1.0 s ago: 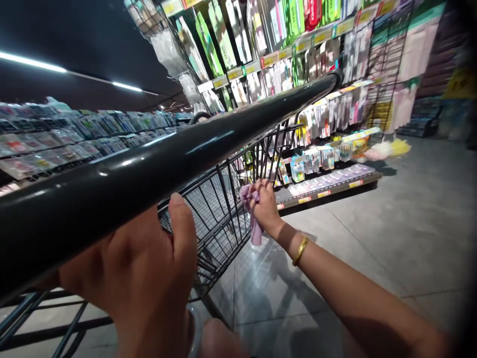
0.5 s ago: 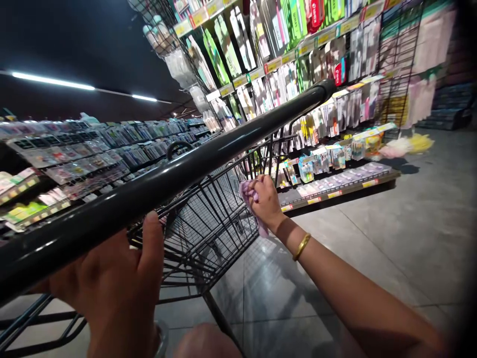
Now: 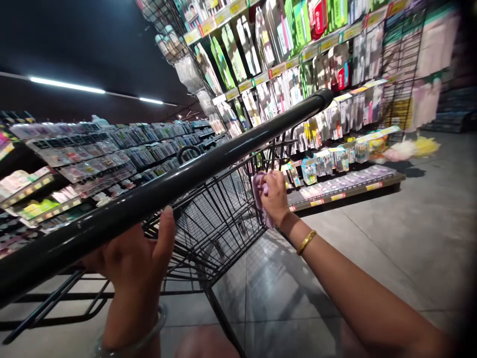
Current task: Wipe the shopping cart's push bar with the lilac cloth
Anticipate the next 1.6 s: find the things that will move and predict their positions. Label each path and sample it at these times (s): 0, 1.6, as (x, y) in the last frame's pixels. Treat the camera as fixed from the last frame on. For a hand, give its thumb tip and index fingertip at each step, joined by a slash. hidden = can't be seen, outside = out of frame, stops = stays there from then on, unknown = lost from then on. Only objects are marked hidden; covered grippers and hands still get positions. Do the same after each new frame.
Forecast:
black wire shopping cart: (209, 209) (162, 242)
lilac cloth: (261, 194) (154, 219)
left hand: (170, 210)/(143, 192) (83, 241)/(78, 227)
right hand: (266, 185)/(260, 181) (98, 190)/(105, 184)

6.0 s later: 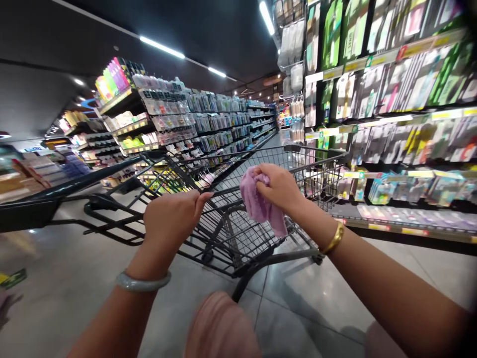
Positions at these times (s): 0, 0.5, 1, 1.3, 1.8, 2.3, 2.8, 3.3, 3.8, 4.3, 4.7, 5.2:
black wire shopping cart: (235, 209) (238, 219) (257, 215) (280, 212) (325, 210) (374, 204) (403, 193) (381, 192) (375, 194) (385, 195) (383, 197) (386, 196)
lilac cloth: (259, 201) (264, 206) (325, 203) (328, 201) (379, 210) (434, 210) (414, 196) (405, 193) outside outside (404, 184) (422, 184)
left hand: (208, 197)/(190, 210) (208, 202)/(189, 216) (229, 199)/(209, 214) (247, 193)/(226, 209) (286, 188)/(257, 196) (336, 179)/(297, 191) (362, 171)/(326, 182) (366, 170)/(332, 180) (370, 170)/(337, 180) (361, 166)/(350, 180) stops
right hand: (258, 183)/(254, 179) (266, 188)/(262, 182) (328, 172)/(323, 169) (327, 180)/(321, 175) (369, 178)/(371, 173) (415, 180)/(422, 165) (398, 178)/(402, 168) (401, 174)/(411, 162) outside outside (400, 198)/(396, 194) (422, 191)/(415, 187)

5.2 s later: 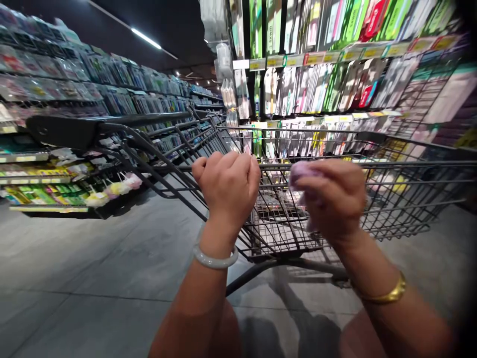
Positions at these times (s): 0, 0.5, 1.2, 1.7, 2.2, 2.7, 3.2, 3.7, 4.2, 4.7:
black wire shopping cart: (276, 194) (283, 191) (287, 192) (285, 193) (295, 192) (314, 194) (322, 195) (320, 197) stops
lilac cloth: (302, 179) (371, 171) (350, 176) (360, 176) (406, 171) (373, 172) (387, 170) (369, 179) (378, 177) (349, 182)
left hand: (253, 159)/(247, 179) (254, 157)/(247, 179) (254, 159)/(247, 179) (252, 159)/(245, 176) (250, 159)/(244, 174) (264, 153)/(262, 160) (307, 157)/(293, 169) (310, 159)/(294, 171) stops
right hand: (303, 185)/(297, 182) (371, 168)/(371, 148) (348, 174)/(347, 159) (352, 175)/(368, 150) (390, 172)/(404, 154) (371, 173)/(377, 160) (381, 175)/(387, 163) (365, 183)/(363, 174) (371, 183)/(367, 174) (347, 189)/(342, 184)

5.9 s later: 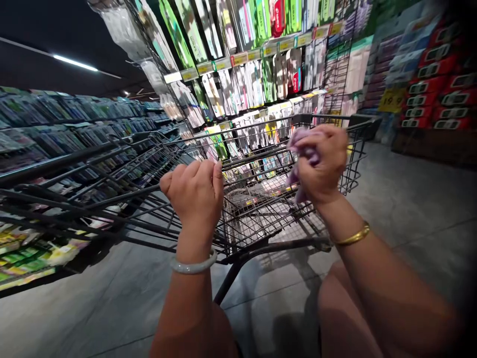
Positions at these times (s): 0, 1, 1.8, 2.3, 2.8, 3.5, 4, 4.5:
black wire shopping cart: (242, 191) (226, 196) (213, 194) (207, 194) (202, 194) (214, 191) (216, 189) (221, 189)
lilac cloth: (302, 154) (297, 152) (245, 174) (230, 207) (228, 210) (233, 201) (250, 208) (239, 201)
left hand: (218, 167)/(213, 181) (190, 176)/(187, 189) (180, 174)/(179, 186) (180, 174)/(182, 182) (176, 191)/(183, 177) (224, 213)/(222, 216) (224, 209)/(222, 215) (224, 207)/(222, 216)
right hand: (305, 153)/(299, 147) (298, 154)/(292, 145) (250, 179)/(242, 179) (226, 214)/(218, 215) (227, 217)/(217, 214) (230, 203)/(230, 195) (234, 208)/(224, 198) (237, 211)/(229, 206)

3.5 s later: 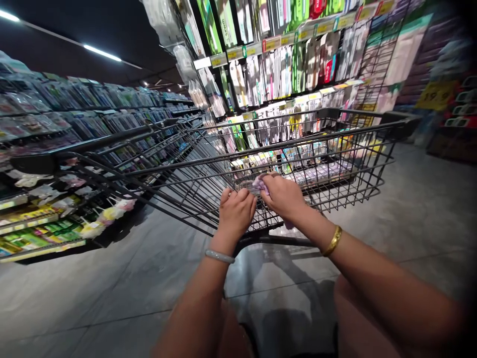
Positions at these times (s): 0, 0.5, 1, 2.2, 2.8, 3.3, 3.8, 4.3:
lilac cloth: (265, 189) (284, 197) (274, 189) (277, 205) (289, 199) (295, 186) (302, 179) (294, 187)
left hand: (255, 200)/(252, 203) (254, 196)/(251, 203) (255, 194)/(251, 203) (256, 193)/(252, 203) (256, 193)/(253, 204) (275, 196)/(264, 198) (274, 194)/(269, 194) (274, 195)/(265, 198)
right hand: (262, 191)/(261, 183) (267, 195)/(256, 186) (271, 199)/(263, 193) (267, 212)/(263, 211) (287, 200)/(281, 198) (293, 191)/(288, 188) (301, 184)/(295, 181) (293, 191)/(287, 189)

